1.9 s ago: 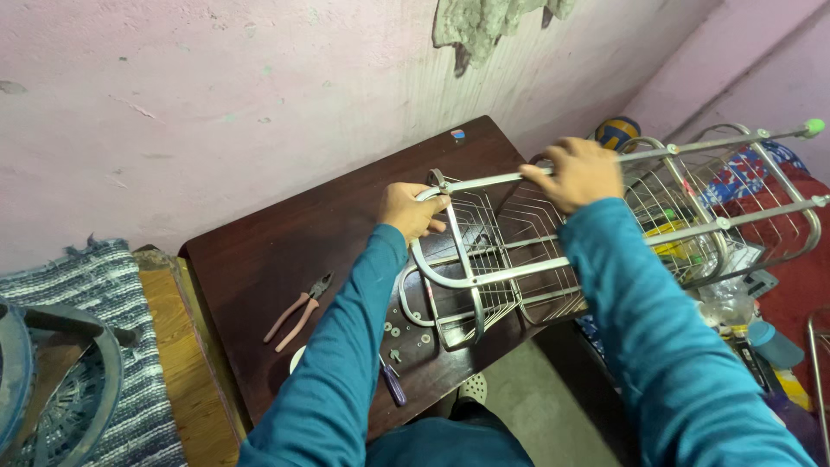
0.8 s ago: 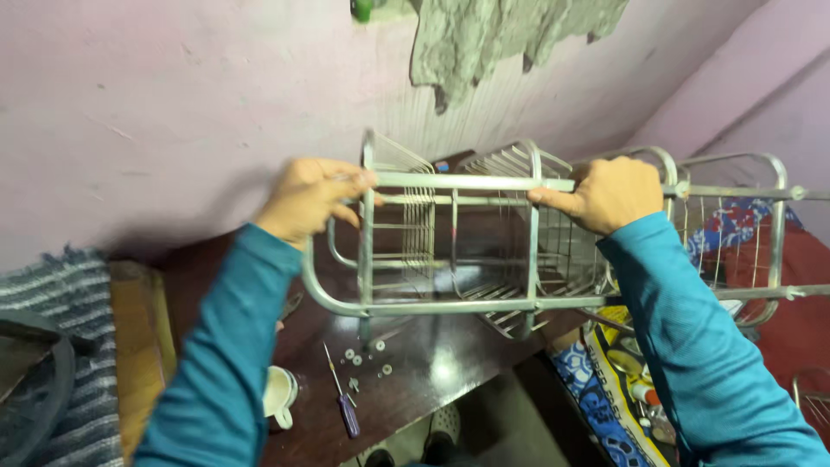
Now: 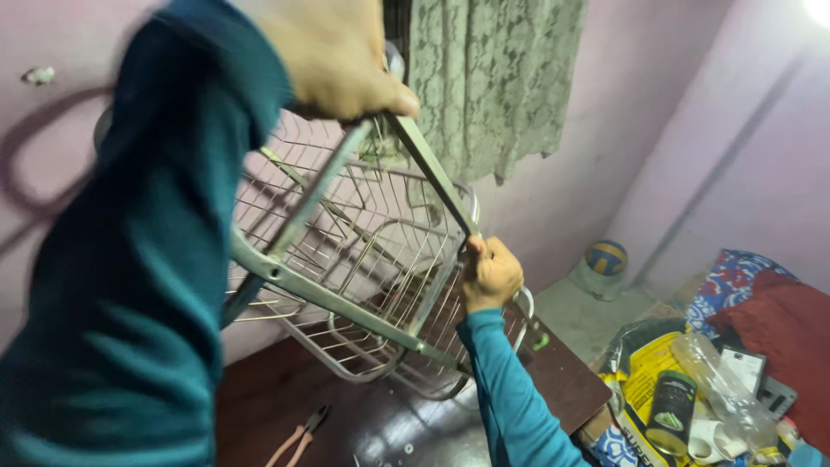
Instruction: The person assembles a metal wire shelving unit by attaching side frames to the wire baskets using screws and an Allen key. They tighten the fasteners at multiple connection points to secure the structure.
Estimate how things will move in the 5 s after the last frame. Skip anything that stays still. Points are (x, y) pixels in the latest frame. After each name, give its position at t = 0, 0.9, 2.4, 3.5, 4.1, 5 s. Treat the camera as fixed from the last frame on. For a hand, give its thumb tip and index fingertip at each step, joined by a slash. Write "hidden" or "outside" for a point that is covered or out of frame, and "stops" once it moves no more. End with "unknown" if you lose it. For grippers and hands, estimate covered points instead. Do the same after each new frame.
metal wire basket rack: (363, 259) (491, 258) (402, 205) (406, 203) (407, 199) (393, 218)
left hand: (409, 103)/(351, 90) (610, 153)/(560, 124) (553, 145)/(555, 125) (542, 149)/(554, 119) (542, 150)/(532, 156) (558, 157)/(560, 145)
right hand: (474, 240)/(484, 267) (579, 194)/(594, 181) (587, 129)/(586, 117) (588, 121)/(563, 107) (575, 128)/(584, 120) (591, 132)/(591, 129)

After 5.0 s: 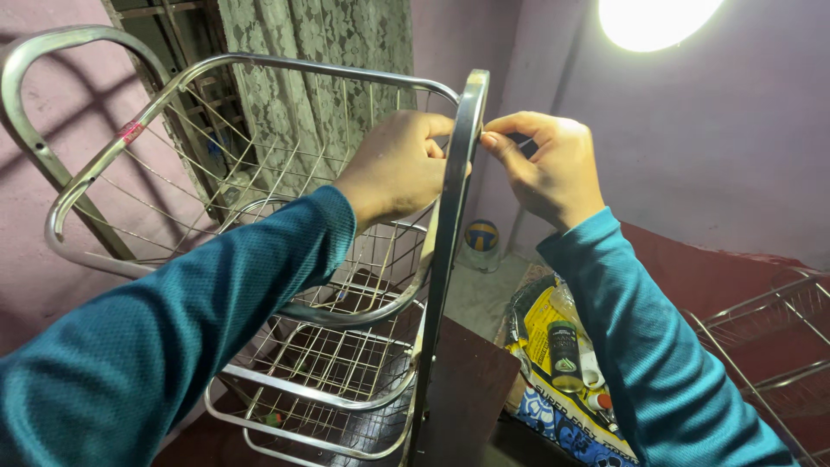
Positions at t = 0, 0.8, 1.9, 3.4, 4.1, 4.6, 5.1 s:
metal wire basket rack: (298, 272) (309, 283) (322, 282) (307, 248) (308, 255) (307, 260) (313, 252)
small metal screw: (482, 134) hidden (492, 123) (466, 112) (462, 118) stops
left hand: (465, 168)/(462, 154) (409, 299)/(411, 260) (409, 139)/(440, 82) (433, 118)/(438, 91) (419, 124)/(437, 86) (412, 92)/(425, 87) (417, 103)/(402, 115)
right hand: (489, 136)/(488, 133) (442, 168)/(467, 122) (461, 151)/(462, 116) (480, 197)/(456, 215) (448, 134)/(451, 110) (451, 131)/(460, 121) (464, 118)/(463, 112)

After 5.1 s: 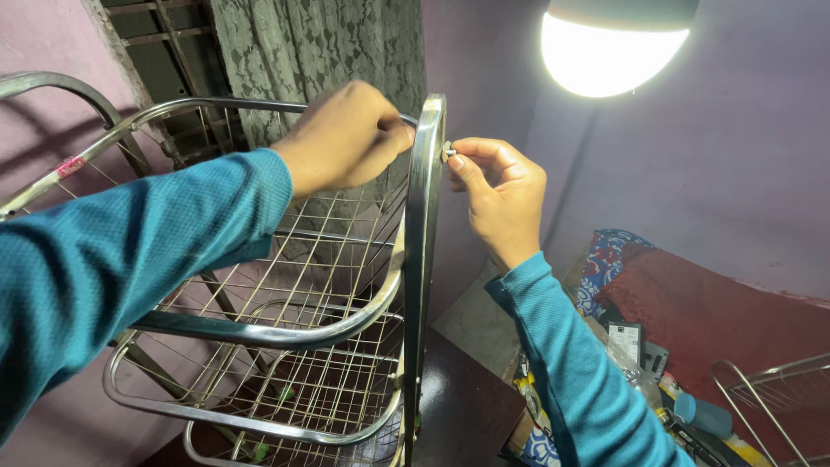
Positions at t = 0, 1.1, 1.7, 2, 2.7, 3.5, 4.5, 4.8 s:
metal wire basket rack: (285, 285) (285, 298) (283, 297) (278, 296) (274, 297) (272, 300) (279, 294) (280, 294)
small metal screw: (450, 152) (463, 156) (466, 142) (456, 151) (458, 144) (448, 158) (457, 153) (459, 153)
left hand: (406, 137)/(390, 147) (429, 166)/(411, 184) (439, 173)/(448, 179) (426, 175)/(402, 186) (426, 179)/(420, 193) (424, 178)/(422, 195) (426, 177)/(377, 187) (443, 171)/(447, 186)
right hand: (455, 154)/(455, 148) (463, 158)/(463, 148) (465, 142)/(468, 175) (459, 162)/(461, 150) (455, 140)/(461, 182) (456, 155)/(454, 150) (455, 156)/(466, 157) (461, 138)/(466, 187)

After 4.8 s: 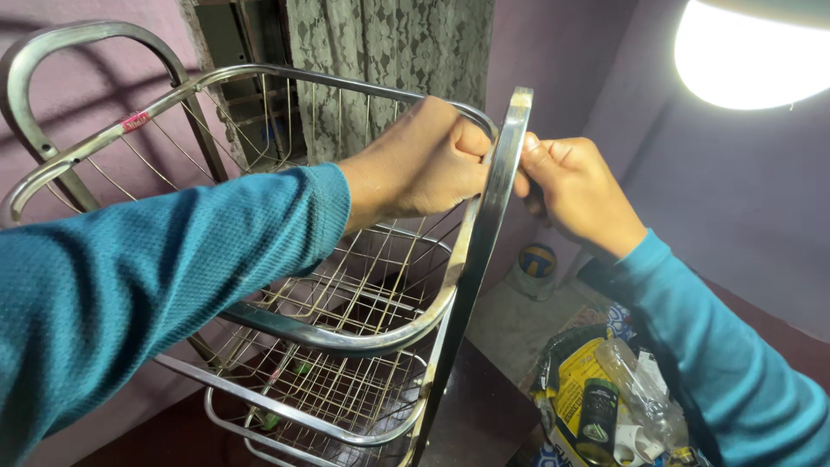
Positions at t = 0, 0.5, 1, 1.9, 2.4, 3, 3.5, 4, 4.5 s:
metal wire basket rack: (324, 279) (326, 276) (329, 278) (334, 276) (339, 281) (314, 294) (403, 304) (375, 320) (377, 318)
left hand: (508, 172)/(509, 187) (483, 172)/(448, 185) (508, 194)/(479, 199) (505, 172)/(506, 191) (456, 179)/(427, 184) (402, 332)/(372, 309) (286, 432)/(272, 397) (47, 224)/(37, 196) (142, 168)/(152, 166)
right hand: (523, 139)/(521, 191) (522, 155)/(522, 160) (526, 167)/(530, 149) (529, 148)/(516, 159) (552, 134)/(538, 155) (585, 299)/(570, 207) (691, 199)/(556, 188) (699, 198)/(571, 188) (718, 213)/(593, 194)

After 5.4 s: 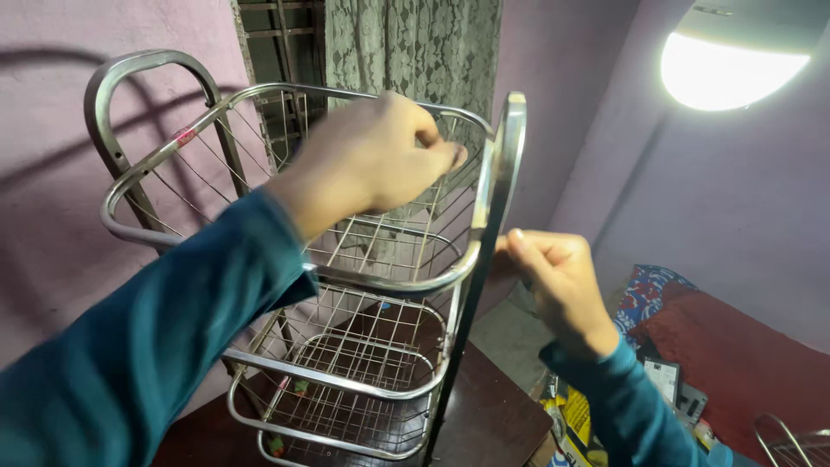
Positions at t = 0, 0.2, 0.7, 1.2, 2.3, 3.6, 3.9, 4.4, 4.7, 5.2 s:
metal wire basket rack: (337, 272) (341, 264) (351, 262) (351, 260) (358, 264) (357, 267) (362, 269) (357, 270) (359, 270) (364, 267)
left hand: (453, 147)/(427, 160) (481, 168)/(463, 185) (484, 176)/(487, 175) (484, 170)/(489, 159) (488, 181)/(480, 173) (485, 183)/(478, 174) (481, 201)/(482, 190) (494, 180)/(491, 172) (470, 205)/(481, 185) (472, 210)/(472, 203)
right hand: (526, 236)/(494, 233) (530, 166)/(531, 137) (513, 145)/(493, 106) (516, 138)/(480, 118) (512, 128)/(515, 151) (513, 148)/(517, 140) (507, 142)/(506, 165) (513, 151)/(525, 140) (515, 155)/(518, 151) (516, 144)/(523, 156)

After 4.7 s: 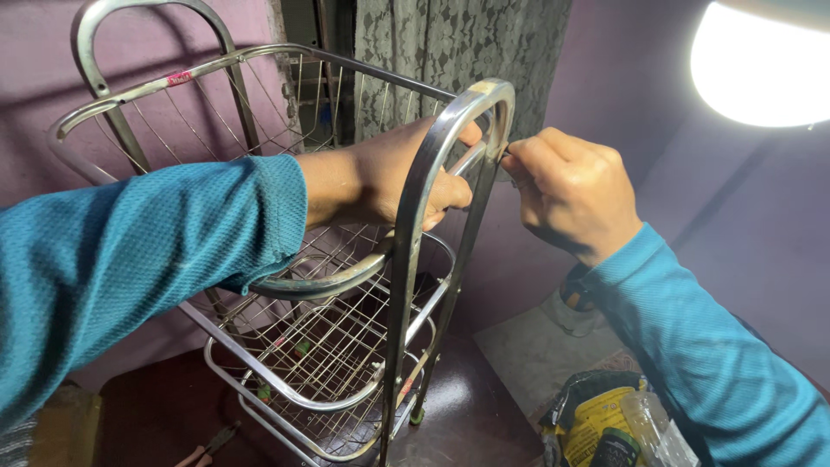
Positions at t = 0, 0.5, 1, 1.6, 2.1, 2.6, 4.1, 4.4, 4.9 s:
metal wire basket rack: (318, 259) (326, 257) (320, 259) (318, 255) (331, 256) (344, 285) (340, 259) stops
purple-handled screwdriver: hidden hidden hidden hidden hidden outside outside outside (694, 281)
small metal screw: (504, 153) (509, 152) (511, 157) (506, 151) (502, 162) hidden hidden hidden (535, 144)
left hand: (444, 215)/(465, 192) (448, 220)/(452, 211) (440, 227)/(450, 214) (467, 195)/(482, 156) (462, 208)/(471, 190) (377, 182)/(383, 167) (294, 432)/(300, 416) (348, 421)/(353, 405) (519, 265)/(482, 223)
right hand: (516, 164)/(520, 160) (519, 149)/(527, 166) (518, 165)/(521, 157) (517, 162)/(524, 155) (507, 156)/(516, 151) (421, 379)/(412, 389) outside outside/(517, 464) (672, 295)/(684, 259)

